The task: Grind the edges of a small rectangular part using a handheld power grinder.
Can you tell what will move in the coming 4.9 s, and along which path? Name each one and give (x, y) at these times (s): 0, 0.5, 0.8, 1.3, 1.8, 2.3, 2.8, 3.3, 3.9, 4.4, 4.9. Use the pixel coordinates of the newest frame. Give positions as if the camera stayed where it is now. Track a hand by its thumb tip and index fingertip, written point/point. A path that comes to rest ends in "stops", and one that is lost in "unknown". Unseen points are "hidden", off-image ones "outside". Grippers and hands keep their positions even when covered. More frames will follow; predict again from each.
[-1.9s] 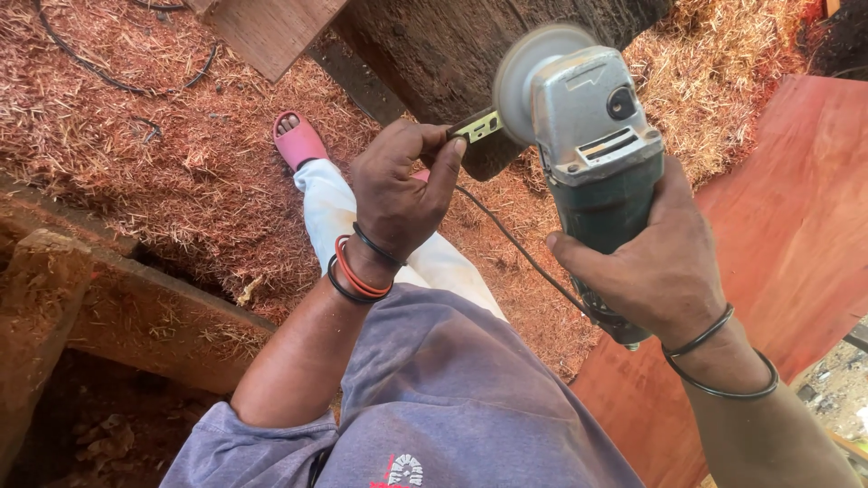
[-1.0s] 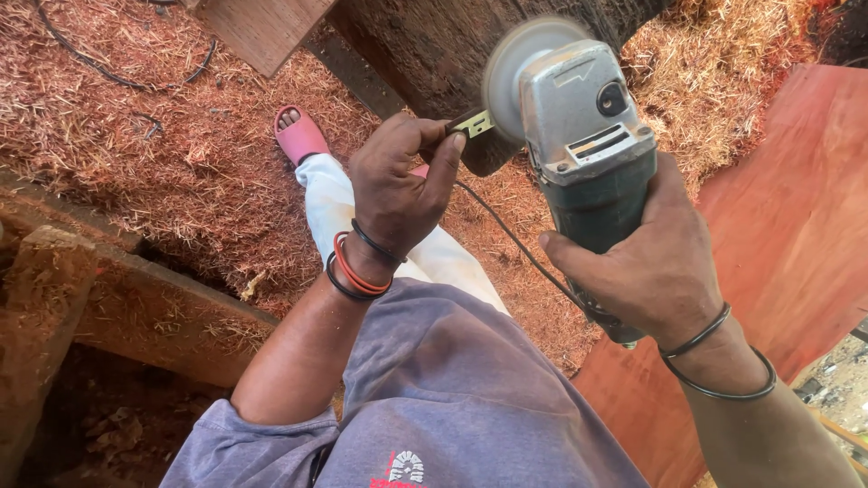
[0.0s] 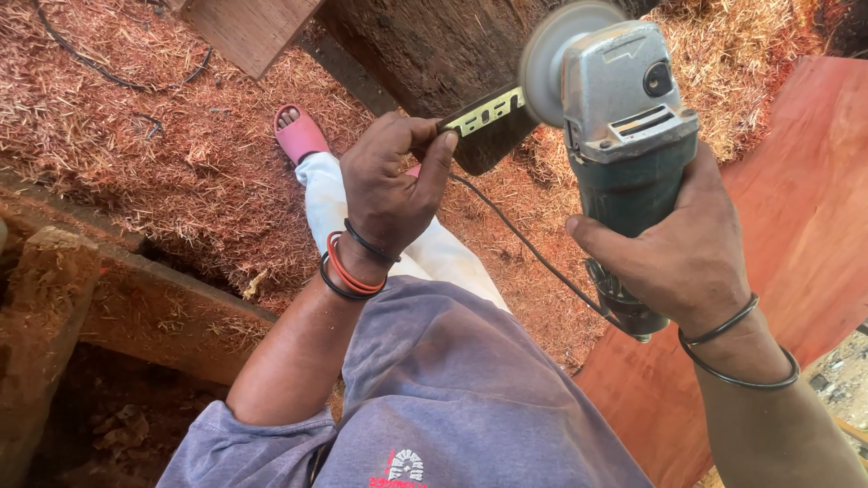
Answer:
green and silver angle grinder: (627, 149) (643, 142) (629, 147) (591, 162) (571, 169) (594, 156) (614, 151) (632, 149) (653, 148) (627, 148) (586, 161)
small slotted rectangular metal blade: (483, 113) (484, 112) (484, 113) (470, 123) (459, 126) (469, 120) (477, 116) (485, 113) (487, 111) (483, 114) (467, 123)
right hand: (575, 223)/(647, 150) (587, 218)/(654, 141) (576, 221)/(647, 150) (550, 236)/(623, 161) (535, 240)/(602, 168) (553, 233)/(628, 160) (565, 228)/(637, 156) (578, 224)/(656, 152) (593, 222)/(662, 146) (573, 224)/(646, 152) (548, 237)/(619, 161)

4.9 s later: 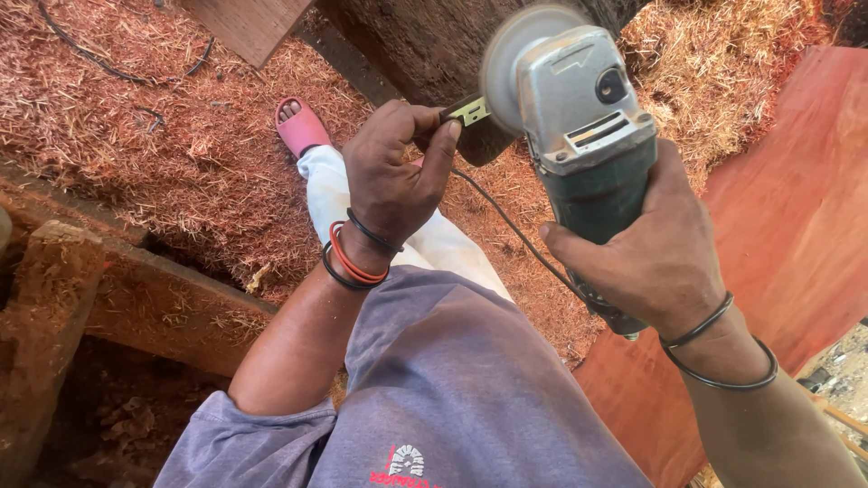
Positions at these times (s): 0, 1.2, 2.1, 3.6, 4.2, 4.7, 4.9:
green and silver angle grinder: (591, 152) (577, 156) (609, 142) (601, 146) (571, 159) (592, 148) (600, 147)
right hand: (552, 229)/(625, 151) (540, 233)/(611, 152) (565, 217)/(635, 147) (559, 219)/(627, 148) (535, 229)/(598, 154) (552, 224)/(623, 149) (558, 220)/(623, 144)

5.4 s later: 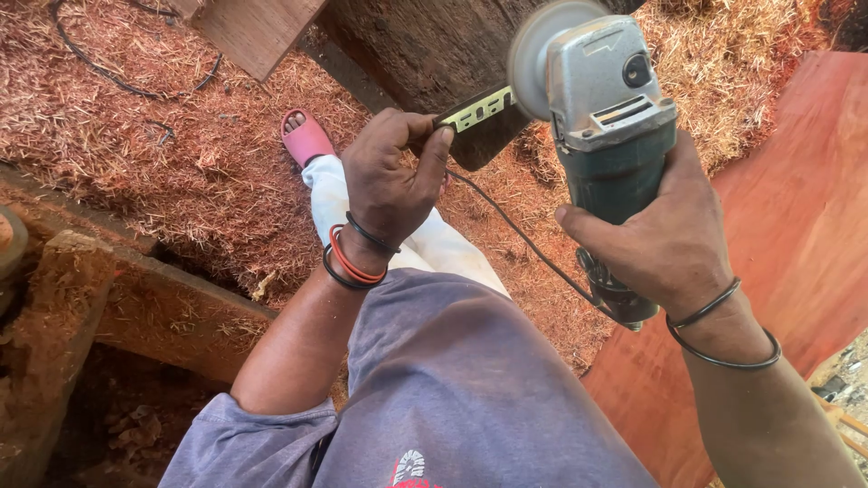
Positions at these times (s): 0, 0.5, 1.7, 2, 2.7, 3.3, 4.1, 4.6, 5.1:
green and silver angle grinder: (612, 141) (628, 142) (566, 163) (555, 166) (578, 155) (604, 144) (617, 144) (587, 152) (563, 163)
small slotted rectangular metal blade: (477, 110) (483, 110) (457, 123) (453, 124) (465, 120) (474, 115) (481, 113) (468, 119) (455, 123)
right hand: (568, 210)/(636, 145) (577, 211)/(648, 141) (533, 229)/(597, 162) (520, 232)/(585, 163) (540, 224)/(603, 149) (560, 212)/(624, 148) (568, 212)/(637, 147) (547, 220)/(614, 150) (530, 231)/(594, 161)

